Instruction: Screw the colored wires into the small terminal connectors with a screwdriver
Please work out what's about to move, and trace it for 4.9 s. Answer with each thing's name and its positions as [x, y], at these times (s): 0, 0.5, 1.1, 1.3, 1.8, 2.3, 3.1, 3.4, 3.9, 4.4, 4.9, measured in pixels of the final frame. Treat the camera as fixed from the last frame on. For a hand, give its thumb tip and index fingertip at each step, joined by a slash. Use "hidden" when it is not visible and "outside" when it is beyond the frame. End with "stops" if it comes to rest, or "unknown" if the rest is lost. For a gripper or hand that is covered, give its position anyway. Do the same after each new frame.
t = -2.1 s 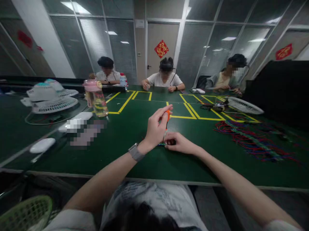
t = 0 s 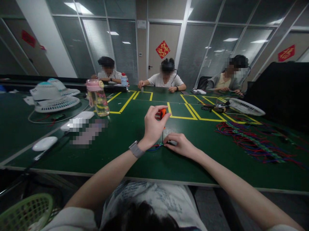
orange-handled screwdriver: [163, 119] [162, 119] [159, 121] [159, 122] [156, 137] [156, 137] [154, 133] [145, 108] [155, 120] stops
left hand: [169, 114]/[168, 108] [168, 113]/[166, 107] [152, 100]/[157, 96] [167, 131]/[165, 125] [160, 145]/[159, 142] [160, 145]/[159, 142] [161, 143]/[160, 136] [148, 109]/[153, 103] [157, 110]/[154, 106] [157, 111]/[156, 108] [158, 112]/[157, 109]

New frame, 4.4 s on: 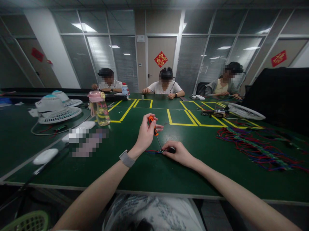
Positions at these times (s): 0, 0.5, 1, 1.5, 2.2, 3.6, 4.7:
orange-handled screwdriver: [155, 130] [155, 130] [169, 133] [160, 130] [159, 132] [158, 133] [162, 132]
left hand: [157, 120]/[155, 117] [158, 121]/[157, 117] [170, 129]/[177, 125] [160, 120]/[165, 116] [163, 122]/[162, 121] [164, 125]/[163, 120] [162, 124]/[165, 115]

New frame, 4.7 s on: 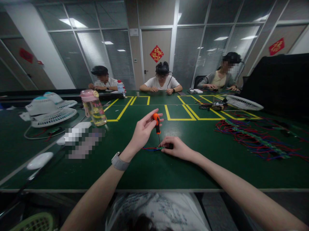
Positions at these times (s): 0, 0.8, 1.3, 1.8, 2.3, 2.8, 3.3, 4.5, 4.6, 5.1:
orange-handled screwdriver: [158, 128] [156, 129] [156, 129] [136, 118] [154, 143] [155, 144] [155, 144] [144, 126] [146, 127] [147, 130]
small green connector with red and blue wires: [158, 149] [159, 149] [158, 149] [157, 149] [160, 149] [162, 148] [162, 147] [219, 146] [237, 151] [244, 153]
left hand: [158, 120]/[161, 111] [159, 122]/[160, 111] [157, 121]/[158, 110] [144, 115]/[144, 109] [158, 151]/[157, 147] [159, 151]/[157, 147] [159, 151]/[158, 147] [157, 124]/[155, 124] [158, 125]/[155, 126] [158, 128]/[154, 129]
right hand: [162, 151]/[159, 149] [164, 150]/[162, 148] [164, 150]/[160, 151] [165, 149]/[161, 149] [163, 149]/[163, 152] [163, 148]/[164, 150] [166, 146]/[166, 149] [223, 147]/[225, 149] [241, 152]/[244, 153] [249, 155]/[251, 155]

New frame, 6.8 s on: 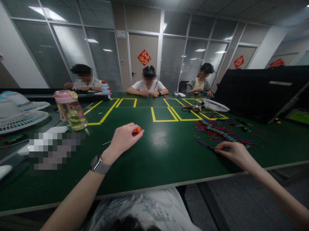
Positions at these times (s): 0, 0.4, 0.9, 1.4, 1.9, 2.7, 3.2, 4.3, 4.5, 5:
small green connector with red and blue wires: [211, 149] [212, 149] [210, 148] [211, 149] [209, 148] [212, 152] [238, 164] [246, 148] [248, 147] [245, 148]
right hand: [214, 149]/[216, 151] [214, 150]/[216, 151] [214, 150]/[215, 151] [214, 149]/[215, 150] [213, 149]/[212, 148] [215, 154]/[213, 152] [241, 165]/[237, 163] [254, 152]/[250, 150] [252, 151]/[250, 144] [250, 152]/[249, 140]

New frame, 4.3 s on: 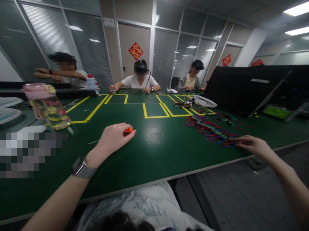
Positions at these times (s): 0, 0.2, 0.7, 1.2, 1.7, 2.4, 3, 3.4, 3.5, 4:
right hand: [236, 144]/[233, 142] [235, 143]/[234, 137] [233, 144]/[232, 133] [233, 143]/[232, 134] [231, 143]/[231, 132] [230, 144]/[230, 129] [237, 143]/[235, 131] [240, 144]/[239, 146] [239, 144]/[236, 147] [233, 143]/[229, 144]

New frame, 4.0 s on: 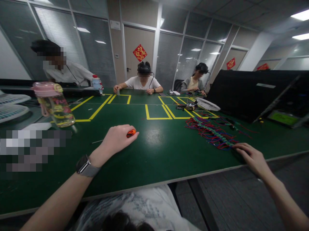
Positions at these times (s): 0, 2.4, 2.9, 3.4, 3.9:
row of green connectors with red and blue wires: [212, 133] [206, 130] stops
right hand: [237, 149]/[233, 149] [192, 114]/[193, 112] unknown

